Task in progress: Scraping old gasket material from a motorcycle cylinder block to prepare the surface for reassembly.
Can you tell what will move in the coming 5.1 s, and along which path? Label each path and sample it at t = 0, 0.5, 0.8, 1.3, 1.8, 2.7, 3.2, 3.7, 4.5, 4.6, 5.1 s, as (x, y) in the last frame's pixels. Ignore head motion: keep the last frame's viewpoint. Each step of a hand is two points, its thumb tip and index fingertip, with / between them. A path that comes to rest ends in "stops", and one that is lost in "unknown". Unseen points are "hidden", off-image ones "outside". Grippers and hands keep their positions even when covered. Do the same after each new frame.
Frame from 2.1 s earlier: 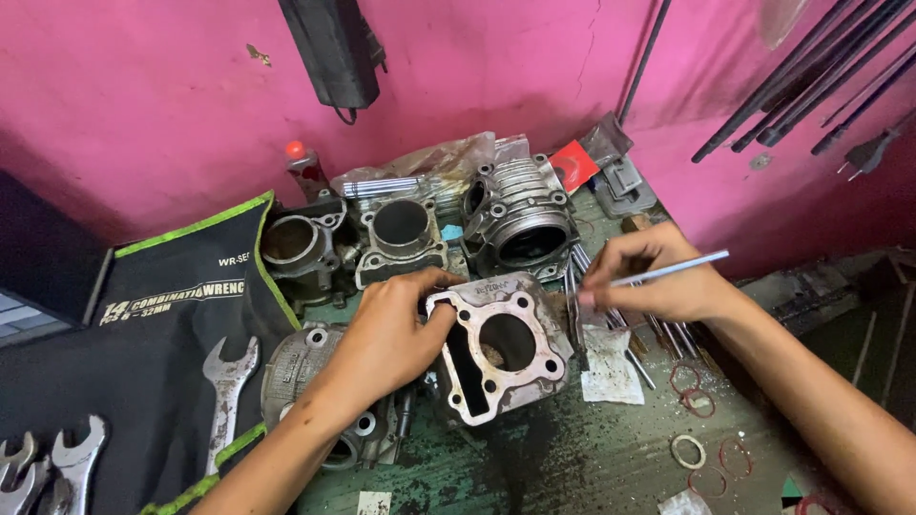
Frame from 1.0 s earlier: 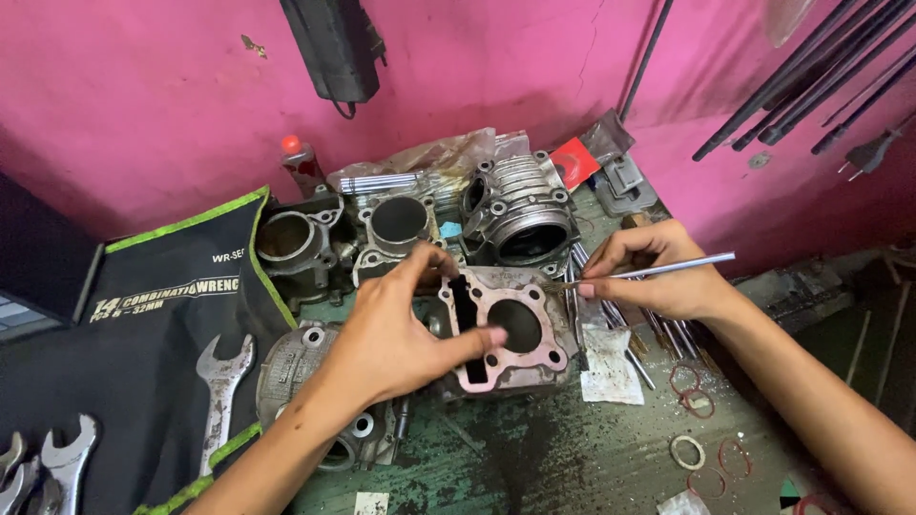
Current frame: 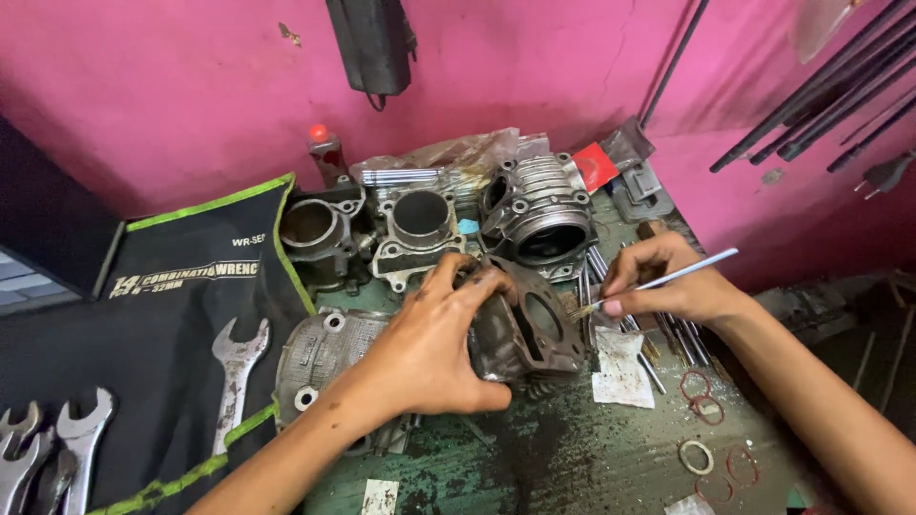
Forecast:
thin silver-handled wire brush: (654, 283) (657, 286) (678, 302) (667, 314) (669, 308) (677, 277) (673, 302) (680, 316) (692, 336) (689, 347) (690, 338)
left hand: (505, 405)/(509, 286) (501, 403)/(518, 258) (520, 418)/(515, 255) (521, 381)/(501, 257) (532, 389)/(492, 267) (518, 410)/(501, 242) (517, 404)/(481, 252) (516, 404)/(483, 251) (512, 410)/(498, 248) stops
right hand: (605, 310)/(613, 301) (596, 306)/(609, 295) (601, 314)/(615, 303) (593, 325)/(605, 317) (588, 327)/(606, 323) (601, 282)/(614, 273) (590, 303)/(603, 297) (594, 319)/(609, 315) (607, 333)/(619, 328) (601, 339)/(616, 334) (612, 334)/(618, 329)

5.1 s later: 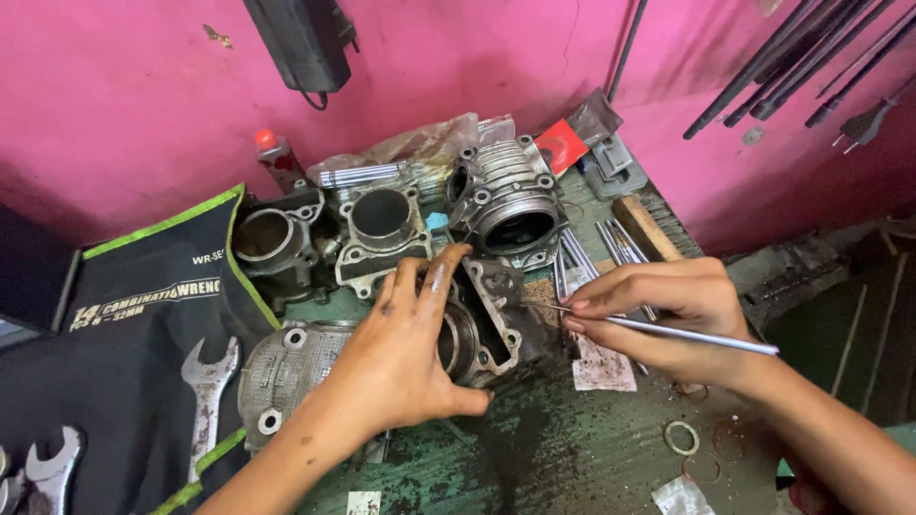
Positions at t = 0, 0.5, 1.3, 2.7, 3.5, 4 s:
thin silver-handled wire brush: (653, 328) (647, 288) (646, 288) (641, 294) (649, 296) (654, 319)
right hand: (573, 329)/(580, 323) (567, 289)/(577, 285) (565, 293)/(575, 286) (560, 292)/(568, 287) (570, 306)/(584, 299) (575, 332)/(594, 326)

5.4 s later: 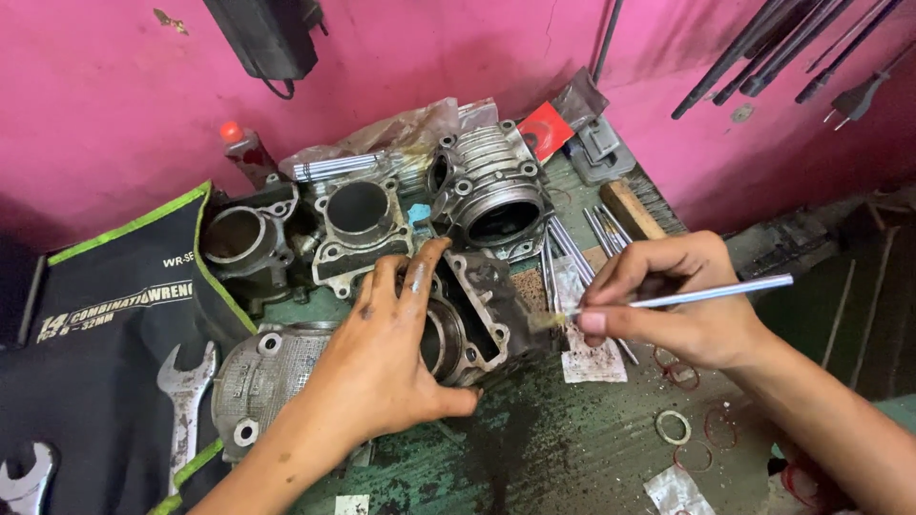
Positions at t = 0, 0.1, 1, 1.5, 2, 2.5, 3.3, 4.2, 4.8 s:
thin silver-handled wire brush: (663, 300) (648, 305) (659, 295) (654, 302) (661, 300) (664, 285) (644, 278) (668, 284) (666, 295)
right hand: (583, 324)/(601, 316) (566, 330)/(590, 327) (572, 316)/(598, 317) (566, 325)/(598, 324) (576, 325)/(597, 319) (576, 300)/(594, 298) (564, 300)/(581, 298) (574, 305)/(599, 306) (573, 316)/(595, 316)

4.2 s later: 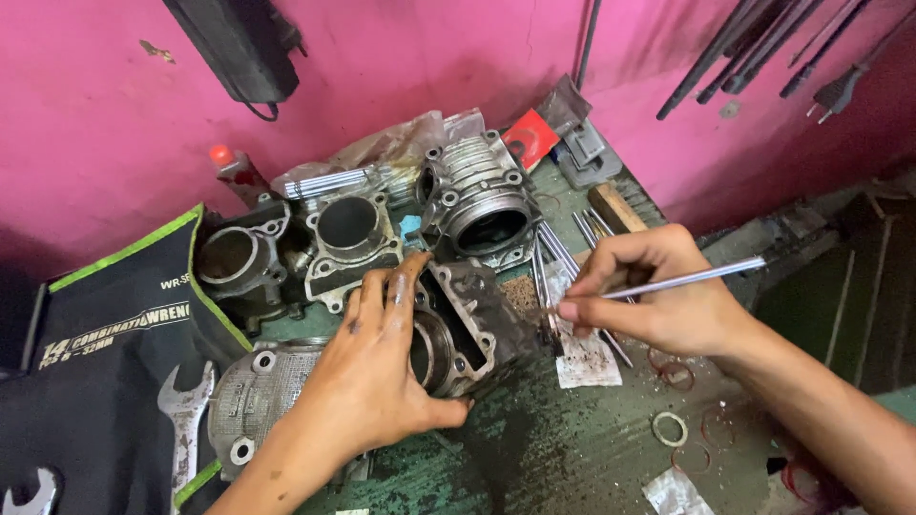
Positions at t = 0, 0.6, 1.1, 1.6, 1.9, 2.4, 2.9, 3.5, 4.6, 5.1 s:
thin silver-handled wire brush: (650, 288) (647, 298) (645, 280) (634, 293) (638, 294) (638, 305) (642, 313) (642, 310) (647, 337) (643, 318)
left hand: (465, 418)/(421, 253) (464, 417)/(421, 255) (465, 421)/(419, 257) (464, 418)/(419, 255) (462, 418)/(421, 256) (463, 418)/(417, 259) (463, 420)/(414, 259) (460, 422)/(425, 255) (457, 425)/(446, 259) (456, 428)/(448, 263)
right hand: (559, 312)/(584, 311) (557, 323)/(579, 322) (559, 302)/(573, 297) (555, 324)/(580, 316) (555, 322)/(577, 318) (551, 334)/(580, 327) (550, 339)/(583, 335) (558, 339)/(588, 331) (558, 360)/(566, 353) (567, 354)/(572, 345)

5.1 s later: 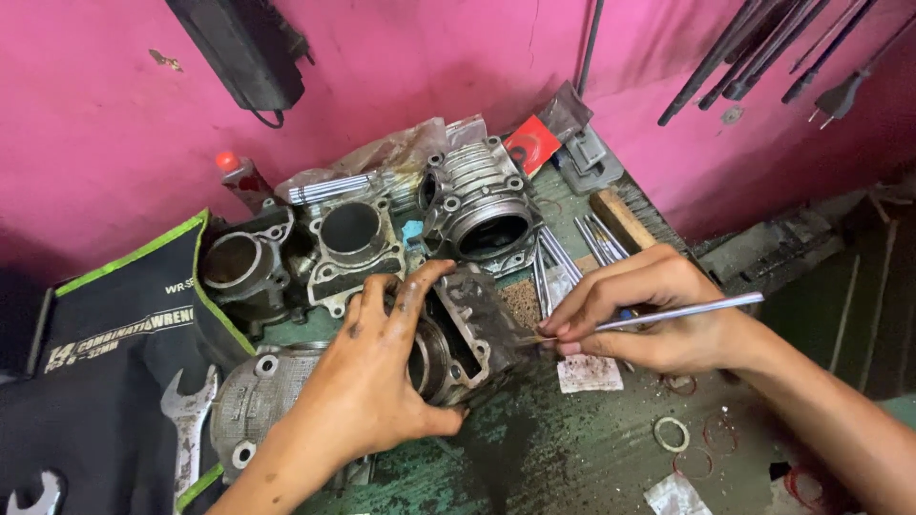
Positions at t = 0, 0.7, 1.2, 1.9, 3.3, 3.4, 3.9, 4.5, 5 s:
thin silver-handled wire brush: (641, 319) (622, 316) (551, 400) (559, 494) (644, 291) (651, 296) (638, 293) (641, 291) (629, 305)
right hand: (566, 355)/(571, 346) (556, 338)/(551, 335) (563, 363)/(530, 326) (557, 481)/(566, 463) (558, 314)/(586, 310) (564, 318)/(589, 309) (561, 308)/(598, 306) (567, 309)/(603, 303) (553, 320)/(589, 323)

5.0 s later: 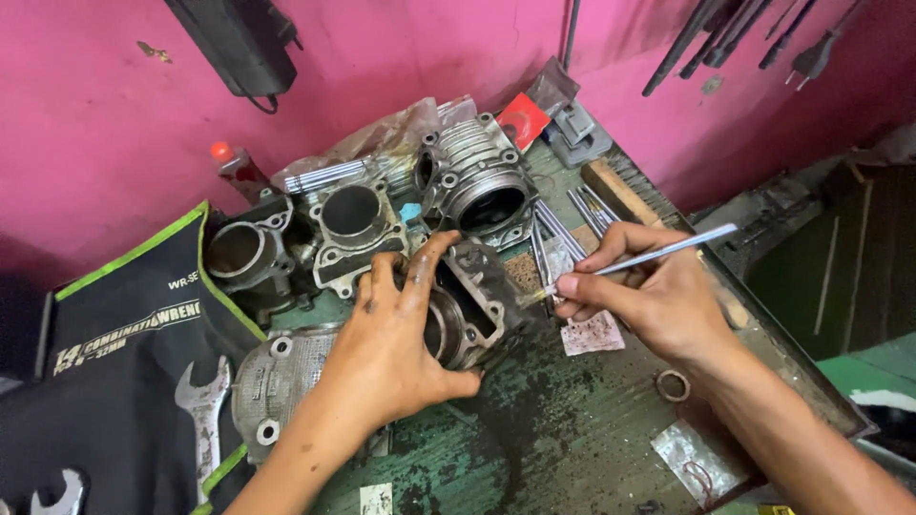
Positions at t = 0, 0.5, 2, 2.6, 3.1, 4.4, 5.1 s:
right hand: (558, 283)/(592, 284) (562, 284)/(589, 280) (560, 284)/(594, 282) (561, 281)/(591, 277) (571, 275)/(602, 268) (556, 276)/(590, 272) (574, 275)/(606, 268)

